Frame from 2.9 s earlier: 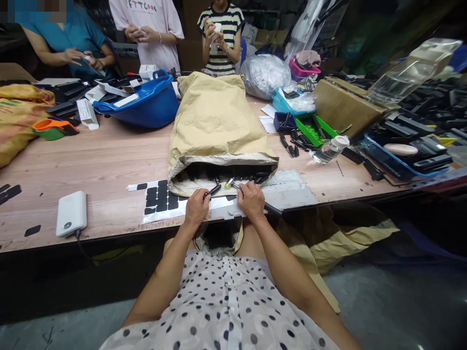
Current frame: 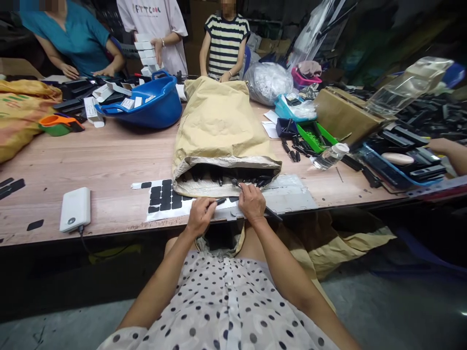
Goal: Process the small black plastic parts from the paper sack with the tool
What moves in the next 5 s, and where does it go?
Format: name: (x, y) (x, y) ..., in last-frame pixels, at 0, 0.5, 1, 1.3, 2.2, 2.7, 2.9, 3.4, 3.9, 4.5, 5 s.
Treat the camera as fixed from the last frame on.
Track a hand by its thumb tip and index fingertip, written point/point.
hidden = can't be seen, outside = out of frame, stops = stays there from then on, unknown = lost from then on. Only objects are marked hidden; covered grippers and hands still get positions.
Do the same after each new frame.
small hammer with black handle: (244, 190) (243, 190) (243, 191) (244, 190) (239, 192) (233, 195) (233, 194) (243, 190) stops
small black plastic part: hidden hidden hidden hidden (215, 192) (215, 193) (215, 193) (217, 193) (223, 222) hidden hidden
left hand: (215, 204)/(218, 206) (219, 243)/(221, 240) (197, 175)/(197, 173) (192, 178)/(192, 175) (215, 195)/(216, 191) (215, 195)/(217, 191) (215, 195)/(217, 192) (215, 196)/(217, 193) (221, 223)/(224, 219) (226, 217)/(226, 219) (216, 187)/(215, 186)
right hand: (242, 192)/(238, 184) (241, 191)/(238, 185) (241, 192)/(238, 185) (241, 192)/(238, 185) (236, 192)/(231, 185) (230, 195)/(225, 187) (228, 196)/(223, 187) (242, 190)/(235, 185) stops

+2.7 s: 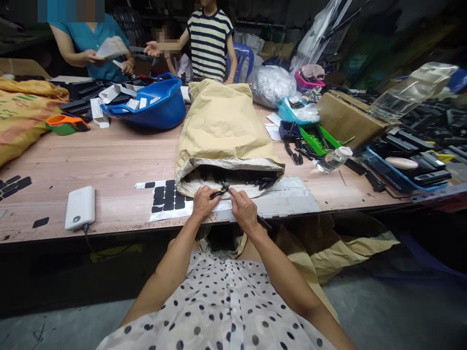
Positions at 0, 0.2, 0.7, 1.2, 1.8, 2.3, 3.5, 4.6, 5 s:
small hammer with black handle: (236, 196) (235, 196) (245, 191) (244, 193) (245, 194) (245, 194) (235, 195) (246, 193) (245, 192)
small black plastic part: (217, 193) (218, 194) (219, 194) (226, 223) hidden hidden hidden hidden hidden
small black plastic part: hidden hidden hidden hidden hidden (219, 184) (216, 194) (220, 195) hidden
left hand: (217, 195)/(220, 191) (217, 196)/(220, 192) (217, 197)/(219, 194) (223, 224)/(227, 219) (228, 218)/(228, 220) (219, 187)/(217, 187) (216, 195)/(217, 193) (218, 200)/(219, 200) (222, 245)/(223, 246)
right hand: (233, 196)/(228, 188) (231, 197)/(225, 188) (244, 192)/(237, 186) (243, 192)/(237, 187) (242, 192)/(238, 187) (242, 192)/(237, 187) (232, 194)/(225, 188) (243, 191)/(238, 187) (242, 190)/(237, 186)

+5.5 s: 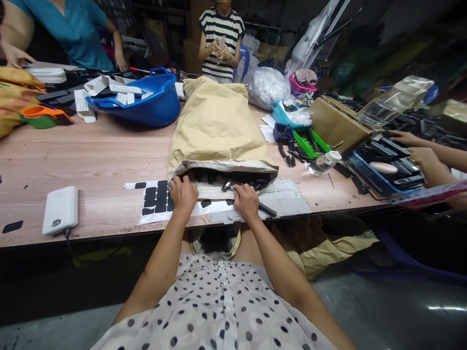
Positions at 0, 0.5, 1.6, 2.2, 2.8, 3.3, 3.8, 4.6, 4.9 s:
small black plastic part: hidden hidden (212, 193) (213, 193) (213, 193) (214, 189) (222, 227) hidden hidden
left hand: (195, 184)/(194, 181) (189, 181)/(189, 183) (212, 195)/(213, 192) (213, 195)/(214, 193) (211, 197)/(212, 193) (208, 190)/(211, 196) (216, 229)/(220, 226) (205, 181)/(204, 181) (200, 177)/(198, 178)

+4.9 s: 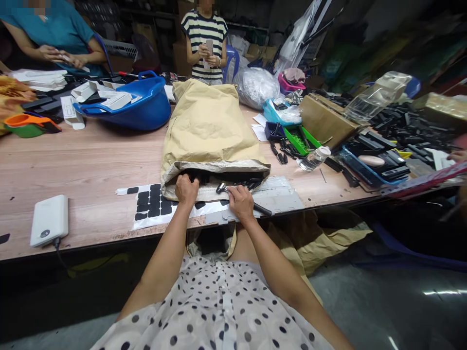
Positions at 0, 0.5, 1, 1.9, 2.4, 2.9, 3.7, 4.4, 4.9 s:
left hand: (194, 179)/(192, 180) (202, 199)/(201, 197) (204, 198)/(204, 196) (205, 198)/(204, 197) (198, 192)/(200, 200) (203, 199)/(204, 203) (220, 210)/(219, 215) (200, 196)/(199, 194) (204, 196)/(204, 194)

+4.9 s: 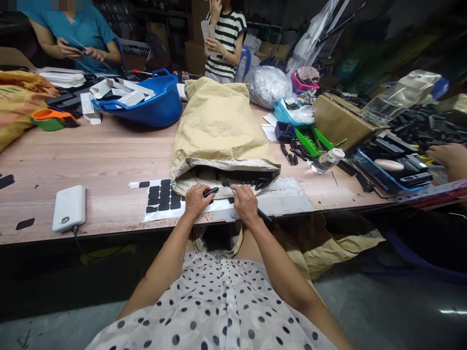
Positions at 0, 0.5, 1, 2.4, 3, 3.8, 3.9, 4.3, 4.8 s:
small hammer with black handle: (237, 193) (230, 195) (227, 197) (237, 192) (236, 191) (237, 191) (236, 189) (227, 195) (227, 194)
left hand: (211, 194)/(211, 191) (211, 193)/(212, 190) (211, 193)/(213, 190) (223, 243)/(223, 244) (198, 177)/(196, 177) (209, 194)/(209, 192) stops
right hand: (234, 190)/(229, 186) (226, 192)/(221, 187) (222, 193)/(217, 190) (233, 190)/(229, 187) (232, 190)/(229, 187) (234, 188)/(229, 184) (232, 188)/(227, 183) (222, 190)/(217, 187) (222, 191)/(217, 187)

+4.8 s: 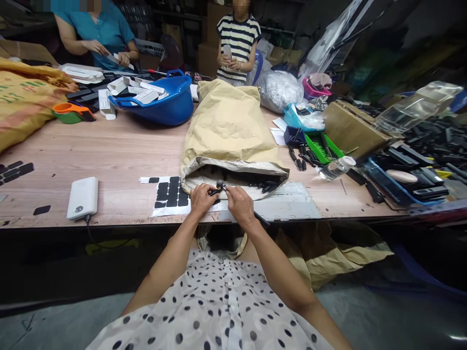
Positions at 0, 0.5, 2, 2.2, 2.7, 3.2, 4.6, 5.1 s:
small hammer with black handle: (233, 195) (242, 193) stops
left hand: (215, 195)/(215, 193) (212, 191)/(214, 193) (223, 180)/(222, 184) (220, 179)/(219, 179) (211, 194)/(211, 193) (214, 194)/(214, 192) (212, 190)/(215, 191) (212, 192)/(214, 195)
right hand: (227, 191)/(223, 188) (239, 191)/(235, 188) (237, 191)/(234, 188) (237, 191)/(234, 188) (237, 191)/(235, 187) (237, 188)/(232, 184) (237, 192)/(233, 188) (236, 191)/(234, 188)

